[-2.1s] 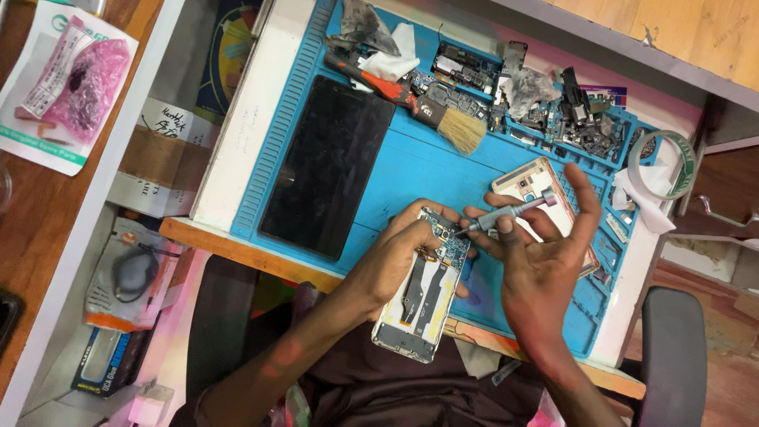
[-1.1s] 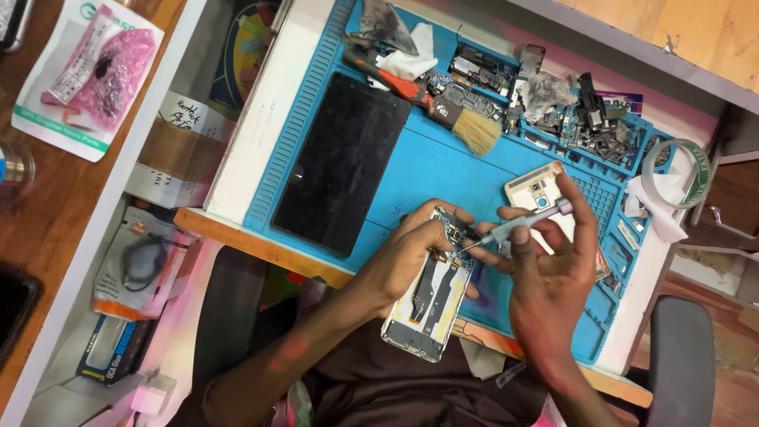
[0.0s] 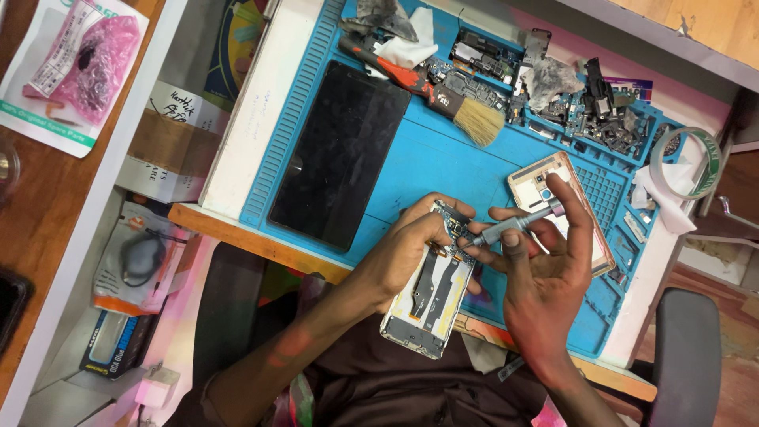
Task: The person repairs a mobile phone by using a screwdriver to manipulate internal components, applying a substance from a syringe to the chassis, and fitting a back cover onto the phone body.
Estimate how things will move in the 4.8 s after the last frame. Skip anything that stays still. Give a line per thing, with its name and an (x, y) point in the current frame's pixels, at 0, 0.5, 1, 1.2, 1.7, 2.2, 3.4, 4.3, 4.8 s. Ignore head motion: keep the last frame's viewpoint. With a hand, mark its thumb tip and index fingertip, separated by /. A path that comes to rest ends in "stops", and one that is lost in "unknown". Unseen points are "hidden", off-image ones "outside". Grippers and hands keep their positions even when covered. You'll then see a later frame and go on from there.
gray precision screwdriver: (512, 227) (511, 226) (509, 224) (505, 222) (505, 222) (521, 221) (537, 218) (551, 228) (552, 229)
left hand: (444, 230)/(470, 214) (444, 229)/(469, 214) (443, 230)/(471, 214) (439, 232)/(467, 216) (441, 235)/(469, 217) (450, 238)/(465, 189) (482, 236)/(484, 251) (480, 236)/(479, 260) (479, 237)/(479, 261)
right hand: (508, 229)/(553, 181) (508, 230)/(551, 181) (506, 227)/(547, 177) (500, 222)/(540, 175) (500, 222)/(538, 175) (526, 218)/(557, 177) (548, 218)/(582, 179) (557, 229)/(616, 198) (556, 228)/(617, 199)

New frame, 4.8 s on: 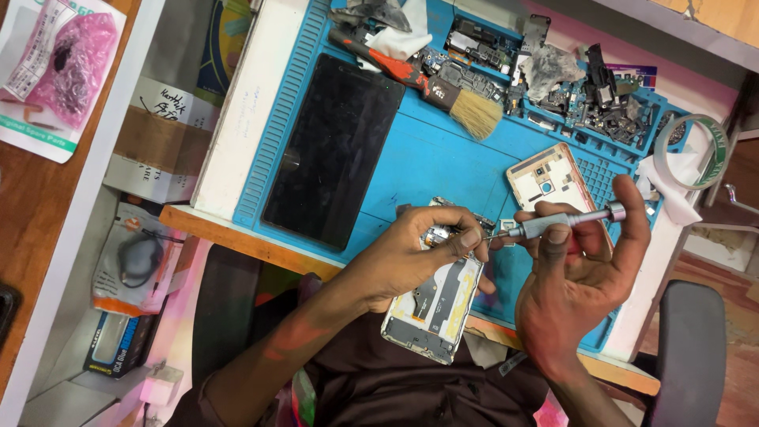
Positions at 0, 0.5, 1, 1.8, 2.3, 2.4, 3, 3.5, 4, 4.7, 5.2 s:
gray precision screwdriver: (554, 224) (557, 230) (586, 221) (532, 226) (535, 229) (536, 229) (530, 234) (532, 221) (527, 220) (492, 245) (484, 249)
left hand: (479, 234)/(479, 258) (477, 230)/(479, 253) (468, 248)/(479, 181) (450, 241)/(483, 190) (466, 260)/(483, 188) (461, 260)/(481, 189) (454, 242)/(484, 193) (453, 238)/(485, 190) (451, 241)/(482, 191) (452, 236)/(475, 193) (449, 239)/(474, 191)
right hand: (558, 223)/(623, 192) (557, 229)/(630, 200) (594, 221)/(658, 195) (526, 225)/(581, 182) (528, 230)/(584, 190) (530, 229)/(588, 190) (524, 235)/(582, 198) (537, 222)/(584, 175) (531, 222)/(576, 172) (510, 252)/(531, 221) (508, 251)/(510, 237)

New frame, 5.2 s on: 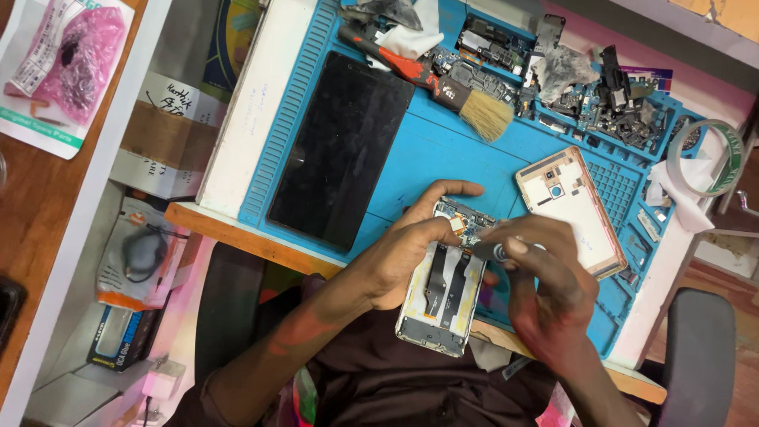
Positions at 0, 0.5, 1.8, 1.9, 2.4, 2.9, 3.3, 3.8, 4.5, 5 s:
opened phone body with exposed circuit board: (445, 278) (444, 275) (424, 249) (424, 249) (433, 260) (451, 290) stops
gray precision screwdriver: (487, 251) (487, 247) (553, 219) (556, 219) (561, 215) (569, 217) (562, 216) (557, 213) (588, 219) (580, 221)
left hand: (452, 241)/(478, 193) (451, 237)/(477, 192) (433, 191)/(445, 162) (435, 193)/(445, 162) (452, 218)/(460, 175) (484, 256)/(495, 218) (483, 256)/(493, 226) (485, 255)/(493, 225) (479, 224)/(479, 225) (482, 225)/(472, 223)
right hand: (512, 254)/(514, 240) (504, 250)/(516, 230) (548, 218)/(606, 168) (549, 217)/(605, 170) (570, 217)/(608, 166) (566, 214)/(637, 168) (558, 215)/(622, 166) (552, 213)/(616, 164) (596, 224)/(659, 182) (576, 221)/(654, 185)

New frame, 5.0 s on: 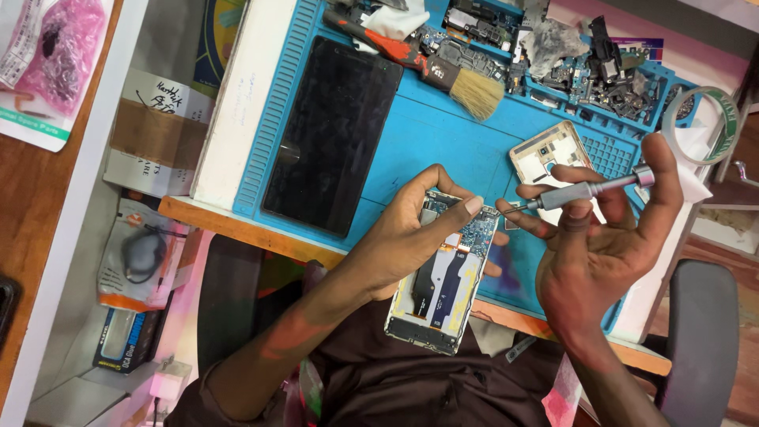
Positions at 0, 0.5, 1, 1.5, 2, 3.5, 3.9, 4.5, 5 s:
opened phone body with exposed circuit board: (444, 273) (439, 274) (441, 274) (440, 275) (436, 276) (434, 280) (432, 279) (432, 280) (409, 245)
gray precision screwdriver: (576, 193) (570, 218) (586, 198) (575, 200) (525, 214) (511, 195) (509, 195) (511, 190) (512, 203)
left hand: (477, 202)/(468, 202) (486, 218)/(455, 210) (485, 217)/(462, 209) (483, 212)/(463, 208) (475, 205)/(452, 204) (464, 212)/(447, 209) (465, 208)/(446, 207) (464, 205)/(444, 203) (420, 160)/(422, 157)
right hand: (573, 193)/(651, 152) (576, 216)/(650, 194) (583, 205)/(668, 166) (572, 198)/(650, 164) (544, 214)/(569, 196) (516, 201)/(534, 159) (522, 202)/(535, 157) (492, 203)/(536, 143) (496, 210)/(526, 149)

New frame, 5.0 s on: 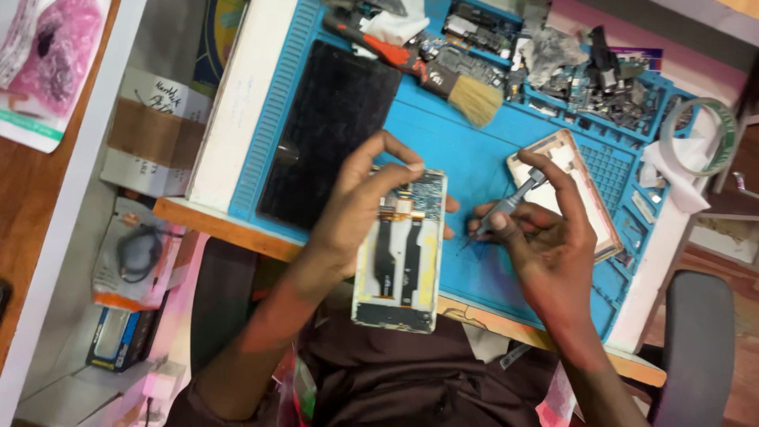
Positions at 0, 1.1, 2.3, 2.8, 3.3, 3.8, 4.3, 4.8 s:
opened phone body with exposed circuit board: (401, 249) (441, 294) (436, 294) (437, 296) (439, 296) (436, 294) (430, 296) (438, 301)
gray precision screwdriver: (505, 208) (524, 203) (513, 203) (510, 191) (509, 191) (507, 195) (453, 216) (461, 207)
left hand: (413, 164)/(415, 161) (486, 245)/(473, 226) (486, 244)/(475, 235) (485, 249)/(479, 232) (480, 249)/(468, 242) (476, 248)/(475, 234) (471, 237)/(457, 236) (475, 242)/(460, 221)
right hand: (489, 215)/(519, 154) (509, 208)/(589, 153) (500, 202)/(580, 164) (499, 177)/(560, 145) (497, 180)/(561, 145) (488, 191)/(562, 160) (478, 218)/(491, 196) (475, 210)/(493, 178)

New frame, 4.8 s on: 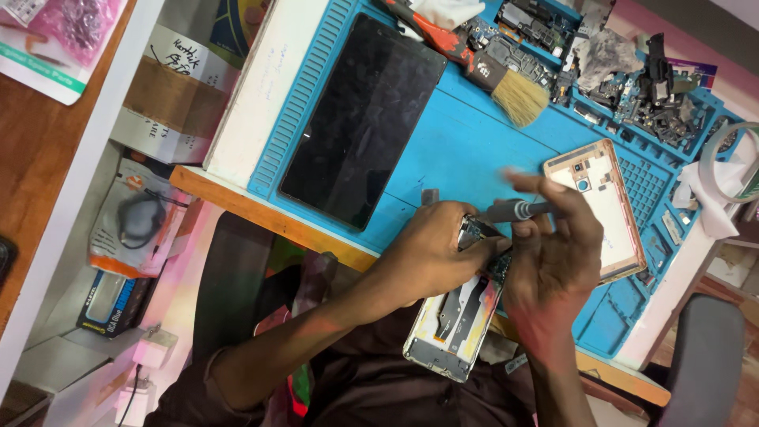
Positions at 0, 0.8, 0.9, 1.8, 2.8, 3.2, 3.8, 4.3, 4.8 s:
opened phone body with exposed circuit board: (459, 301) (462, 302) (459, 302) (472, 263) (466, 215) (437, 216) (429, 224) (472, 220) (468, 213)
gray precision screwdriver: (512, 211) (492, 218) (496, 212) (652, 224) (510, 318) hidden hidden hidden hidden
gold phone back cover: (594, 212) (594, 212) (594, 212) (594, 212) (561, 218) (477, 226) (473, 229) (473, 220) (468, 212)
left hand: (506, 244)/(490, 220) (487, 244)/(476, 230) (488, 244)/(477, 220) (494, 185)/(497, 163) (419, 142)/(490, 104) (411, 142)/(476, 101) (412, 133)/(504, 109) (469, 174)/(503, 114) (469, 188)/(508, 129)
right hand: (516, 213)/(548, 182) (505, 221)/(522, 188) (506, 221)/(533, 185) (611, 222)/(662, 168) (576, 253)/(594, 200) (415, 266)/(475, 193) (395, 328)/(455, 201) (392, 326)/(456, 207) (505, 264)/(477, 239)

